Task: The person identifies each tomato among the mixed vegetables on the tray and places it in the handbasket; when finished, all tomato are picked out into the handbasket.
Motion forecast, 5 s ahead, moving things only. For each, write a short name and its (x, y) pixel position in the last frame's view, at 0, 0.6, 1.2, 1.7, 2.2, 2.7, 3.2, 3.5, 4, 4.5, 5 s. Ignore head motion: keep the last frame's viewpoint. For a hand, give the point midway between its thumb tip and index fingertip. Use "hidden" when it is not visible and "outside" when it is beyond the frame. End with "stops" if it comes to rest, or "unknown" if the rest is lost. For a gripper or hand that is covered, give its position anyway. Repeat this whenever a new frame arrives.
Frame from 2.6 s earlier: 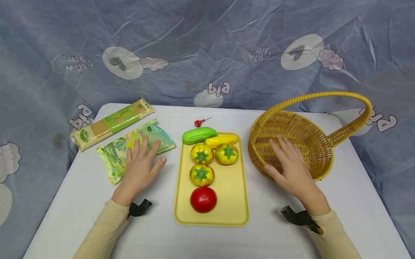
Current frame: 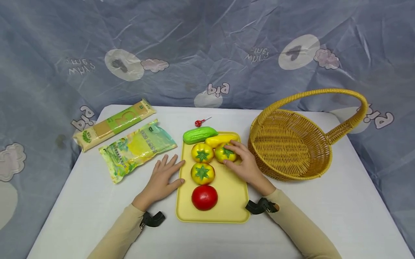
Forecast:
yellow tomato with green leaves: (226, 153) (226, 153) (225, 153) (225, 153) (225, 157) (228, 158) (238, 153) (260, 148) (281, 138) (276, 138) (270, 140)
right hand: (229, 155) (230, 154) (230, 154) (230, 154) (228, 157) (230, 157) (243, 155) (267, 148) (288, 136) (282, 136) (276, 137)

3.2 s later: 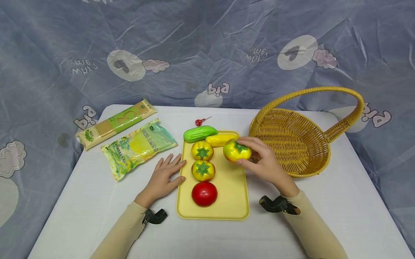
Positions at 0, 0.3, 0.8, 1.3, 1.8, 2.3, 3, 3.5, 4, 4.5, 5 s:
yellow tomato with green leaves: (237, 150) (259, 145) (279, 135) (274, 136) (269, 137) (268, 141) (267, 145) stops
right hand: (242, 152) (265, 145) (286, 134) (281, 134) (275, 135) (274, 138) (272, 145) (273, 143) (274, 141) (273, 137) (282, 131)

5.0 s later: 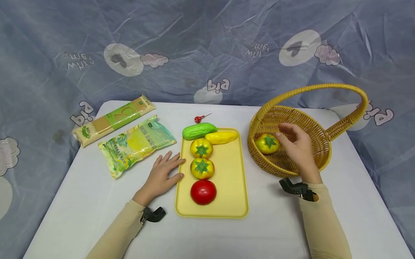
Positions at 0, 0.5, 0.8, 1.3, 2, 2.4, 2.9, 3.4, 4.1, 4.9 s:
yellow-red tomato with green leaves: (202, 168) (202, 168) (202, 168) (202, 168) (202, 168) (202, 168) (202, 169) (204, 170) (209, 169) (212, 168)
right hand: (283, 129) (284, 131) (273, 139) (236, 154) (214, 163) (211, 167) (208, 172) (210, 171) (215, 170) (218, 169)

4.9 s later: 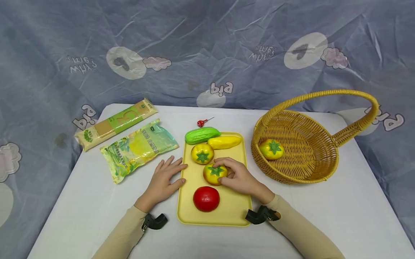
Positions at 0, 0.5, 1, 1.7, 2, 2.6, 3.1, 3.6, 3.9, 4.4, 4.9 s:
yellow-red tomato with green leaves: (215, 173) (215, 173) (216, 173) (218, 172) (226, 165) (254, 157) (280, 146) (286, 138) (291, 137) (292, 138) (289, 140)
right hand: (221, 175) (218, 174) (218, 174) (221, 173) (230, 166) (259, 157) (284, 144) (291, 136) (296, 133) (298, 134) (294, 137)

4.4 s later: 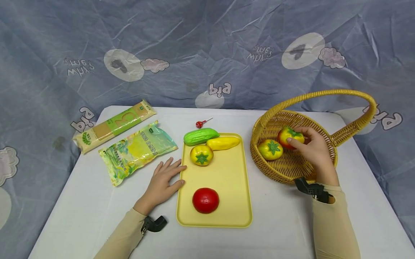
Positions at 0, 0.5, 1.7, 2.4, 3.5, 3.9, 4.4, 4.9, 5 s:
yellow-red tomato with green leaves: (290, 138) (288, 140) (284, 140) (283, 138) stops
right hand: (297, 134) (293, 137) (291, 141) (293, 140) (292, 138) (293, 135) (295, 132) (294, 132) (292, 133)

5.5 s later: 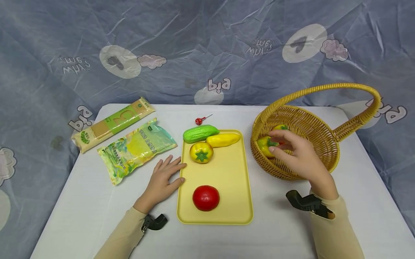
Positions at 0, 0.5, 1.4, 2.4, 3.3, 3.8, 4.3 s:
red tomato: (206, 198) (206, 198) (206, 198) (207, 196) (224, 176) (238, 166) (268, 155)
right hand: (273, 142) (245, 165) (210, 198) (209, 199) (227, 179) (242, 168) (272, 159)

